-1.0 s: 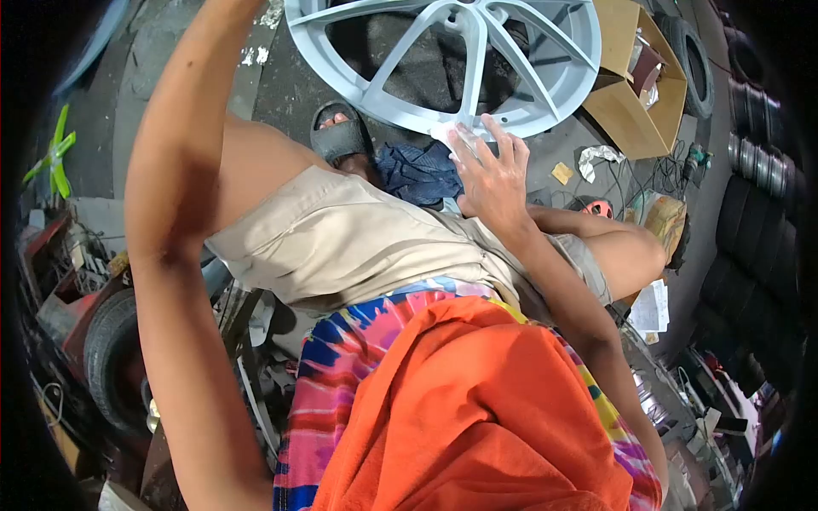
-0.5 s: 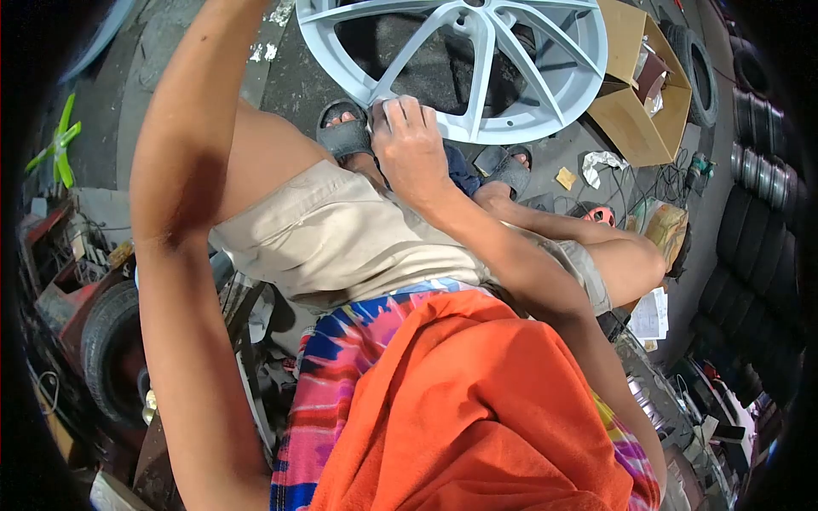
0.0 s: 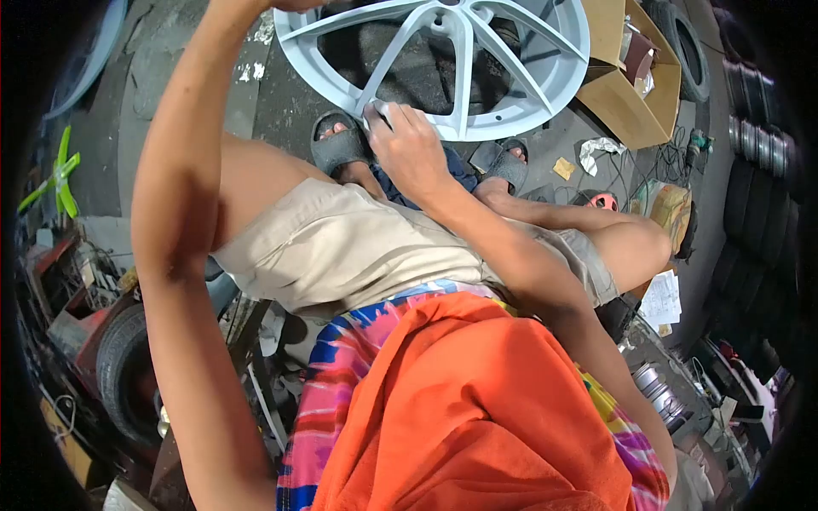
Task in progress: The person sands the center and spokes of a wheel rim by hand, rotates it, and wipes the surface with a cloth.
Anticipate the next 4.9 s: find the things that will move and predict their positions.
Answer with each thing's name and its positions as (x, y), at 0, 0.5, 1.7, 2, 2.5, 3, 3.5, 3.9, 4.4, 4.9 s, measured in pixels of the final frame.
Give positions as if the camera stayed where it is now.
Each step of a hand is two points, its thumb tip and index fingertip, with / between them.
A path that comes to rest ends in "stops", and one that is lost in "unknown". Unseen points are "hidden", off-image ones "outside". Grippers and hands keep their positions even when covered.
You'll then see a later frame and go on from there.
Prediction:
small piece of sandpaper: hidden (420, 134) (477, 158) (463, 138) (446, 121) (363, 130) (465, 145) (461, 139) (469, 74) (472, 42)

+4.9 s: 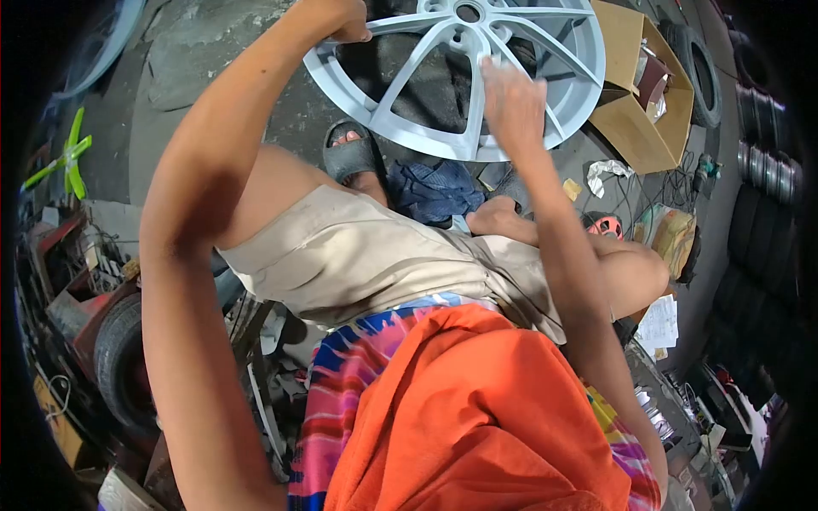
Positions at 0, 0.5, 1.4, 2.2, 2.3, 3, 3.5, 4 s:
light gray spoked wheel rim: (456, 57) (452, 55) (457, 46) (454, 39) (457, 39) (459, 36) (455, 41) (454, 45)
small piece of sandpaper: (489, 63) (401, 69) (570, 100) (580, 62) (592, 77) (565, 110) (595, 86) (501, 43)
left hand: (362, 40)/(330, 40) (356, 28)/(325, 34) (348, 12)/(309, 25) (310, 7)/(296, 30) outside/(312, 12) (410, 16)/(378, 54) (446, 20)/(417, 20) (417, 34)/(381, 47)
right hand: (486, 81)/(484, 66) (411, 91)/(394, 70) (565, 115)/(563, 101) (581, 62)/(576, 58) (593, 75)/(589, 72) (576, 99)/(561, 105) (580, 81)/(585, 79) (510, 64)/(507, 48)

